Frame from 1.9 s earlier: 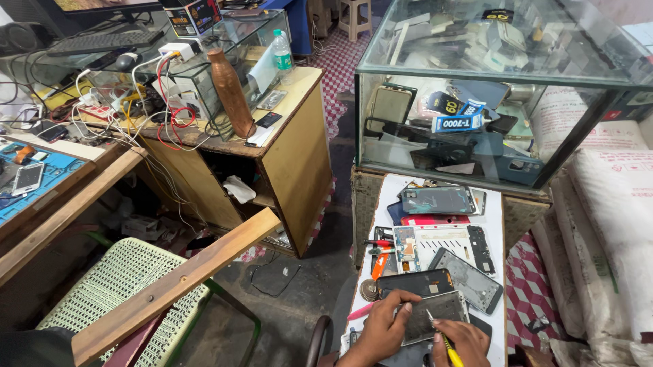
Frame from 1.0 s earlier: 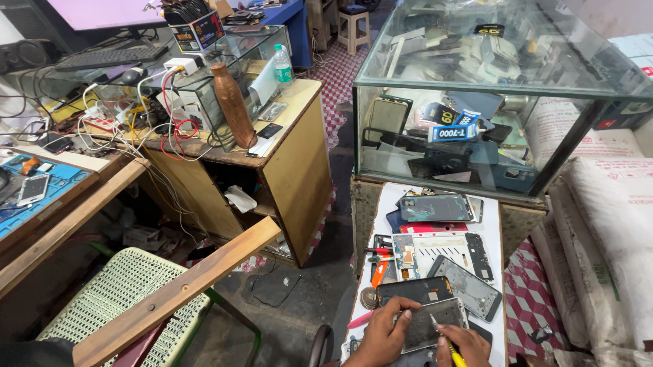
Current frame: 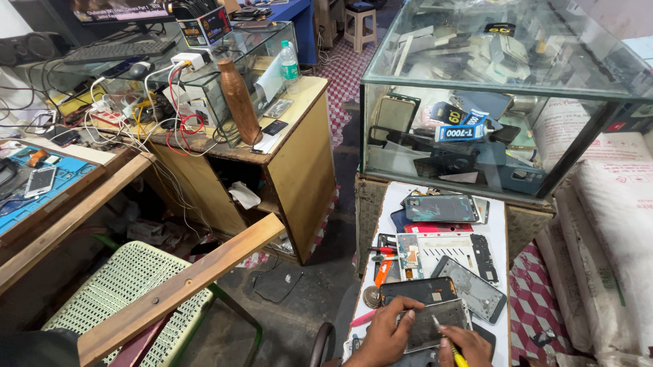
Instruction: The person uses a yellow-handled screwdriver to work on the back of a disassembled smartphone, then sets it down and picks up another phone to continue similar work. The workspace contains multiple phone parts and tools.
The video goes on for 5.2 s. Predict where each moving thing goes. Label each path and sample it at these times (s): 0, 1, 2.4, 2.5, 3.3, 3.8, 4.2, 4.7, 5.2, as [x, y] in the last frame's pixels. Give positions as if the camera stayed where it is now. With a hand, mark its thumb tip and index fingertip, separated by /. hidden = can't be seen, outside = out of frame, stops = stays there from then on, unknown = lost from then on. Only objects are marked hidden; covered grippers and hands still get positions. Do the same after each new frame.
yellow-handled screwdriver: [455, 353] [471, 356] outside outside outside outside outside outside outside
white-edged phone frame with gray metal plate: [436, 325] [436, 324] [415, 342] [415, 342] [408, 350] stops
left hand: [411, 312]/[418, 308] [415, 312]/[420, 306] [399, 341]/[389, 337] [400, 343]/[388, 339] [377, 336]/[369, 332] [351, 321]/[359, 315] [356, 321]/[368, 324] [360, 322]/[350, 298] [359, 324]/[355, 299]
right hand: [444, 340]/[444, 329] [459, 342]/[460, 327] [506, 345]/[508, 333] [507, 347]/[510, 337] [509, 350]/[512, 339] [504, 356]/[507, 348] outside/[498, 366] outside/[502, 364] [501, 349]/[503, 345]

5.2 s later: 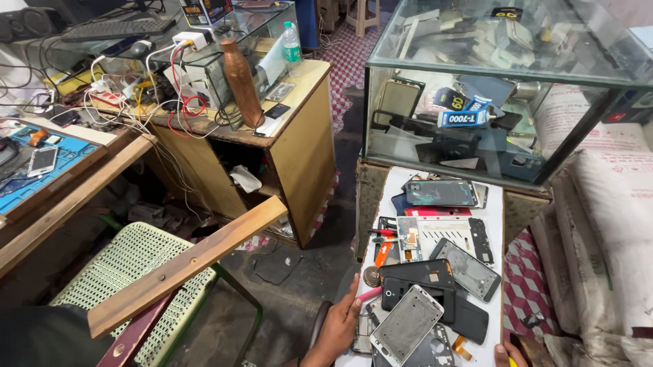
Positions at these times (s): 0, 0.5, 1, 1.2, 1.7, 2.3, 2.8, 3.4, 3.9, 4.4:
yellow-handled screwdriver: [512, 362] [512, 361] [513, 361] [513, 360] [513, 359] [513, 359] [512, 358] [510, 362] outside [458, 362]
left hand: [359, 300]/[356, 276] [362, 296]/[348, 269] [360, 298]/[360, 284] [360, 298]/[361, 283] [362, 296]/[356, 278] [362, 297]/[361, 278] [362, 297]/[360, 277] [360, 295]/[359, 277] [360, 301]/[347, 275] [417, 358]/[405, 299]
right hand: [495, 326]/[497, 324] [497, 327]/[498, 323] [496, 325]/[495, 322] [496, 327]/[494, 323] [498, 327]/[495, 323] [496, 326]/[496, 324] [496, 326]/[496, 322] [494, 328]/[497, 328] [509, 352]/[527, 338] [440, 346]/[443, 333]

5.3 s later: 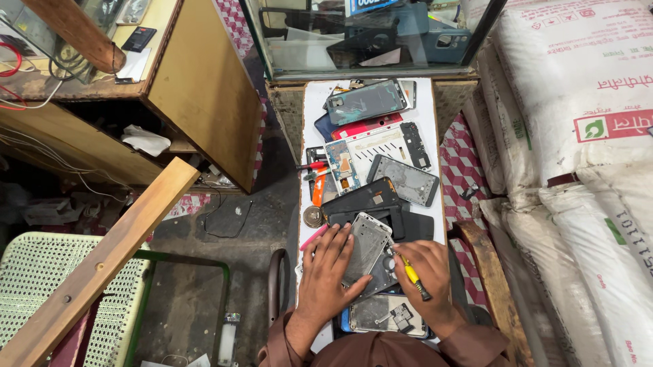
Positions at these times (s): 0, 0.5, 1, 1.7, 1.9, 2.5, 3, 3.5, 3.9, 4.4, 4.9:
yellow-handled screwdriver: [411, 274] [417, 270] [423, 263] stops
right hand: [396, 259]/[397, 248] [400, 254]/[401, 244] [405, 251]/[403, 241] stops

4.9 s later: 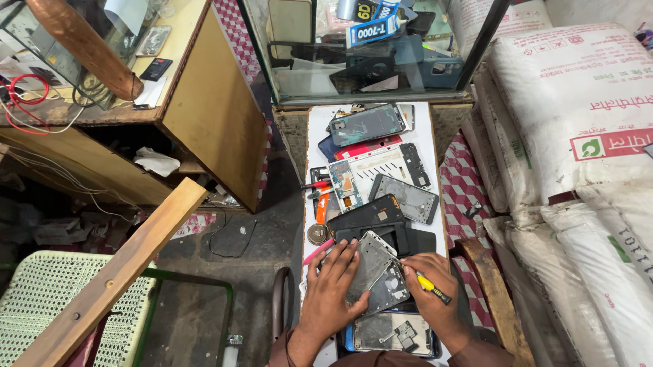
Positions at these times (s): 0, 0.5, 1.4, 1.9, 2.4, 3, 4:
yellow-handled screwdriver: [425, 283] [429, 282] [471, 269] [474, 269] [490, 254] [537, 233] outside
white-edged phone frame with gray metal plate: [367, 267] [368, 264] [368, 290] stops
white work board with phone parts: [373, 220] [373, 220] [378, 223] [379, 220] [383, 218] [390, 191] [430, 62]
left hand: [366, 295]/[358, 255] [369, 297]/[356, 254] [312, 256]/[313, 239] [312, 256]/[312, 236] [313, 250]/[316, 226] [298, 233]/[308, 207] [289, 83]/[320, 84]
right hand: [407, 271]/[405, 262] [411, 268]/[414, 257] [456, 259]/[453, 238] [457, 257]/[458, 237] [473, 243]/[470, 221] [510, 221]/[500, 197] [612, 65]/[589, 43]

